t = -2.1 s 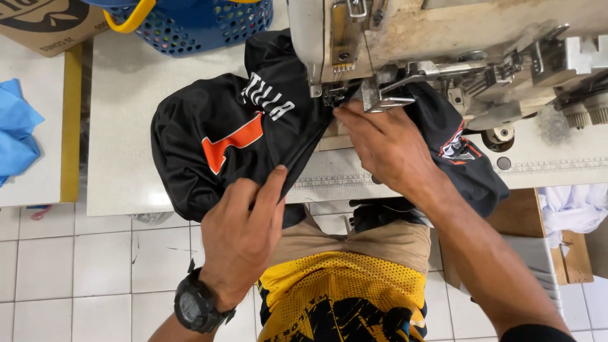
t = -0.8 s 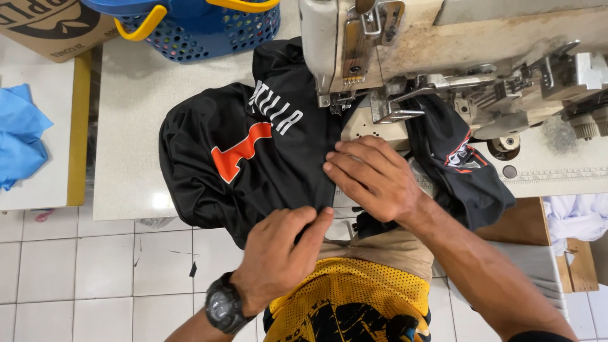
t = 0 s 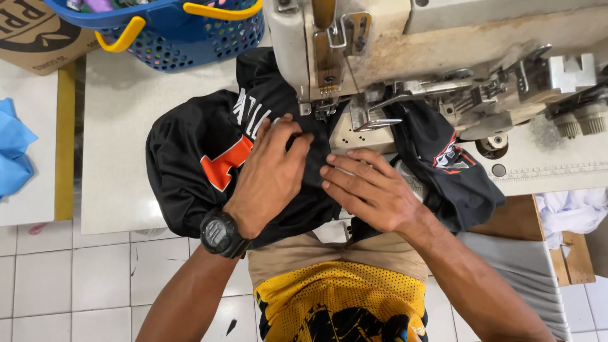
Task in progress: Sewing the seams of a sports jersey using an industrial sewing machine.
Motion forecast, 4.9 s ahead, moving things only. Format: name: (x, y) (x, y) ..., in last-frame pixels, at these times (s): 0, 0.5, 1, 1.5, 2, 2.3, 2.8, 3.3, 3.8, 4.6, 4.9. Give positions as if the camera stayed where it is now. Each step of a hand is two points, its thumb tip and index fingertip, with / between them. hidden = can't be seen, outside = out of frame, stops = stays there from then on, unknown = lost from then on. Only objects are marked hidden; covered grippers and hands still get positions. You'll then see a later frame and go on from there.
left hand: (306, 146)/(311, 136) (305, 150)/(333, 142) (307, 157)/(330, 145) (302, 152)/(326, 142) (309, 164)/(334, 151) (299, 175)/(325, 148) (304, 171)/(333, 150) (300, 168)/(324, 150) (303, 170)/(327, 149) (299, 167)/(325, 144) (297, 163)/(324, 140)

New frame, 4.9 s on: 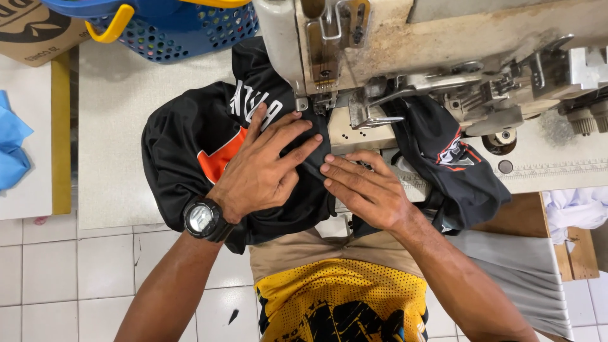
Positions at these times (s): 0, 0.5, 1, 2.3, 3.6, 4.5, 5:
black sports jersey with orange number: (242, 146) (239, 147) (239, 148) (241, 149) (219, 169) (210, 169) (216, 165)
left hand: (292, 163)/(320, 140) (288, 156)/(314, 132) (301, 140)/(306, 122) (189, 214)/(177, 164) (278, 240)/(273, 216) (303, 232)/(270, 221) (265, 219)/(264, 202)
right hand: (326, 185)/(328, 186) (323, 176)/(321, 176) (322, 159)/(320, 162) (318, 206)/(319, 200) (297, 222)/(294, 223) (289, 176)/(283, 171) (288, 174)/(281, 167)

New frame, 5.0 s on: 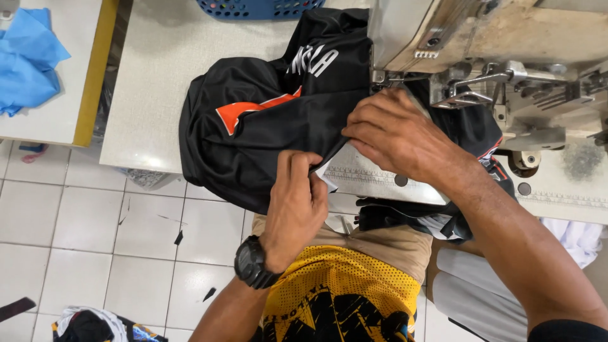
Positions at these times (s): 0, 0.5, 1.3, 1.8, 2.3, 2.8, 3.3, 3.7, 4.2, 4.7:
black sports jersey with orange number: (282, 117) (284, 117) (286, 119) (299, 114) (318, 110) (317, 104) (325, 102) stops
left hand: (314, 180)/(318, 163) (324, 162)/(315, 151) (310, 195)/(318, 193) (369, 201)/(368, 191) (388, 196)/(393, 123) (372, 125)/(379, 121) (382, 117)/(395, 101) (384, 127)/(393, 120) (383, 128)/(389, 122) (377, 135)/(397, 125)
right hand: (348, 141)/(344, 132) (352, 136)/(346, 136) (348, 146)/(344, 141) (376, 175)/(367, 168) (397, 157)/(390, 153) (392, 166)/(383, 167) (400, 155)/(392, 159) (403, 168)/(390, 168) stops

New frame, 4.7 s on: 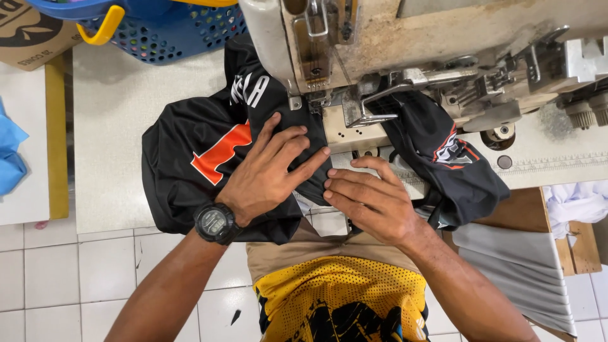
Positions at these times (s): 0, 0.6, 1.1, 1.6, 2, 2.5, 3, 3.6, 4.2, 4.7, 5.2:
black sports jersey with orange number: (239, 146) (241, 148) (242, 146) (241, 149) (242, 147) (240, 151) (239, 146) (239, 150) (236, 150) (233, 151) (228, 157)
left hand: (310, 163)/(328, 149) (310, 161)/(332, 147) (299, 166)/(332, 149) (289, 160)/(329, 144) (293, 157)/(329, 139) (296, 169)/(318, 151) (293, 166)/(319, 149) (292, 170)/(314, 148) (296, 161)/(305, 137) (292, 156)/(301, 125) (247, 206)/(236, 187)
right hand: (335, 200)/(323, 200) (334, 197)/(322, 198) (335, 198)/(323, 199) (331, 195)/(320, 195) (331, 187)/(319, 188) (329, 182)/(321, 187) (330, 175)/(321, 182) (332, 171)/(321, 176) (326, 156)/(315, 158) (323, 145)/(311, 146) (320, 148)/(306, 148)

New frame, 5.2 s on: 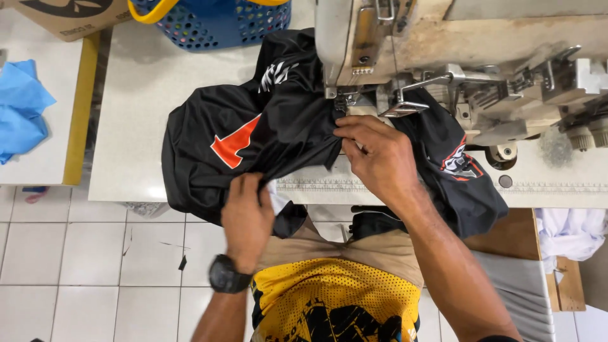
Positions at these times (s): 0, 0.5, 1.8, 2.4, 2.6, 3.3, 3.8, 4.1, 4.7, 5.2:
black sports jersey with orange number: (257, 137) (249, 126) (265, 116) (261, 115) (261, 116) (261, 115) (260, 114) (258, 114) (264, 113) (267, 110)
left hand: (264, 188)/(256, 169) (268, 140)/(273, 96) (293, 149)/(337, 138) (303, 134)/(322, 120) (304, 136)/(323, 123) (303, 143)/(321, 144) (314, 151)/(310, 157) (318, 170)/(323, 172) (339, 144)/(345, 129) (341, 130)/(351, 120)
right hand: (345, 137)/(333, 134) (341, 139)/(333, 131) (333, 131)/(325, 129) (327, 132)/(325, 126) (330, 128)/(325, 122) (338, 138)/(332, 132) (335, 131)/(327, 130) (333, 144)/(323, 144) (351, 158)/(350, 164) (356, 155)/(349, 157)

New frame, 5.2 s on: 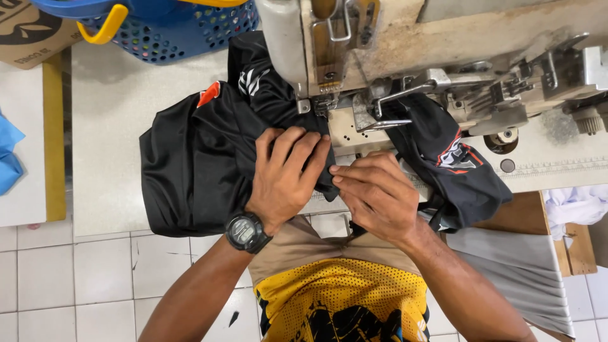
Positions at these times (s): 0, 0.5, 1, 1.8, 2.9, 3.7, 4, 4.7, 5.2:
black sports jersey with orange number: (234, 139) (238, 141) (239, 136) (237, 141) (235, 140) (233, 151) (234, 147) stops
left hand: (320, 149)/(329, 136) (318, 156)/(332, 142) (312, 174)/(328, 154) (315, 173)/(328, 152) (310, 160)/(316, 134) (315, 173)/(313, 161) (315, 181)/(318, 171) (311, 165)/(310, 159) (318, 176)/(320, 176)
right hand: (338, 177)/(331, 181) (335, 180)/(331, 186) (333, 183)/(332, 187) (333, 177)/(330, 182) (330, 152)/(324, 156) (331, 149)/(322, 145) (328, 151)/(320, 146) (326, 151)/(320, 149) (332, 159)/(325, 165)

